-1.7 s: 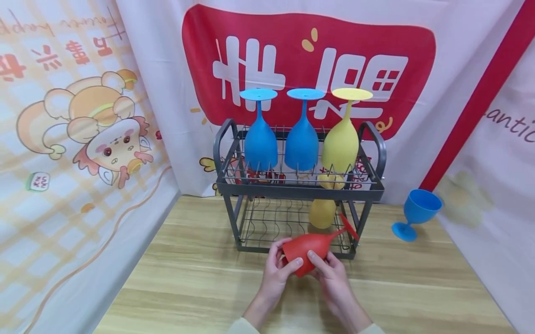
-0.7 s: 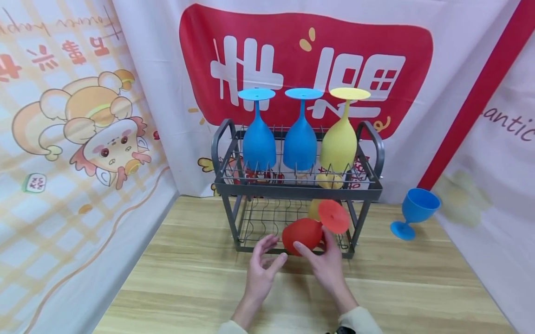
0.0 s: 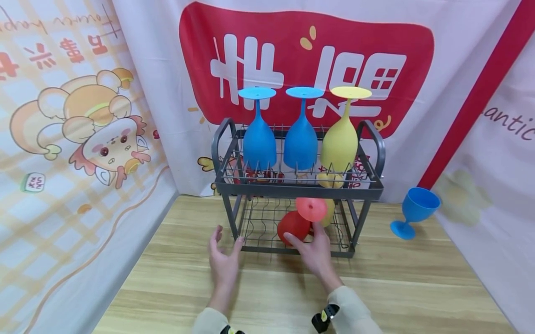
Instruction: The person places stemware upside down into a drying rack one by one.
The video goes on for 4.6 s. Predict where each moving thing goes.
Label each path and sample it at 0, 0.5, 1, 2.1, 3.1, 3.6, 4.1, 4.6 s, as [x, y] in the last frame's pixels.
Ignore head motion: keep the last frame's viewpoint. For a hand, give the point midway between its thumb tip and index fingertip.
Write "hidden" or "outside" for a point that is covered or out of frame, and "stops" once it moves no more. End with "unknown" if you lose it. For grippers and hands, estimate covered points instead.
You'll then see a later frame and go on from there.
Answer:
red plastic goblet: [296, 224] [292, 222] [291, 216] [292, 207] stops
right hand: [290, 221] [285, 216] [285, 212] [292, 211] [306, 231] [332, 243] [388, 238] [426, 220]

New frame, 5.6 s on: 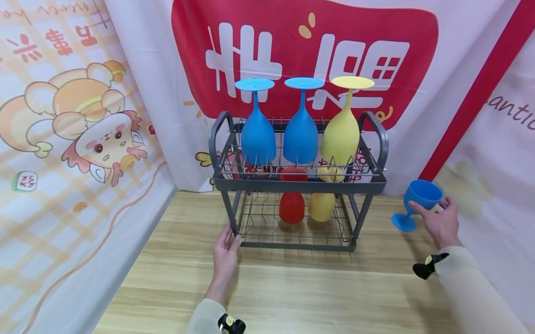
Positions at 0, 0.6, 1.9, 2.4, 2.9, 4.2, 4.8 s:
blue plastic goblet: [419, 201] [417, 201] [406, 221] [399, 231] [386, 240] [321, 244] [309, 246]
left hand: [231, 228] [231, 228] [232, 228] [232, 229] [231, 228] [291, 240] [290, 244]
right hand: [429, 199] [420, 197] [406, 216] [398, 226] [383, 235] [305, 250] [294, 252]

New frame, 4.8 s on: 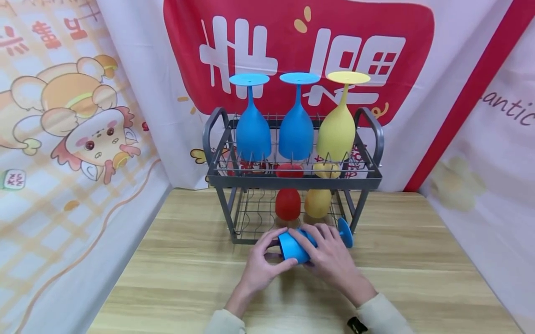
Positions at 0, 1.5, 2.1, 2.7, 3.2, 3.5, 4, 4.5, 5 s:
blue plastic goblet: [305, 243] [295, 238] [297, 243] [299, 247] [298, 244] [289, 237] [275, 221] [267, 213] [260, 210]
left hand: [287, 241] [275, 243] [280, 247] [231, 224] stops
right hand: [290, 249] [296, 240] [297, 240] [299, 243] [297, 240] [286, 234] [271, 219] [264, 211] [258, 210]

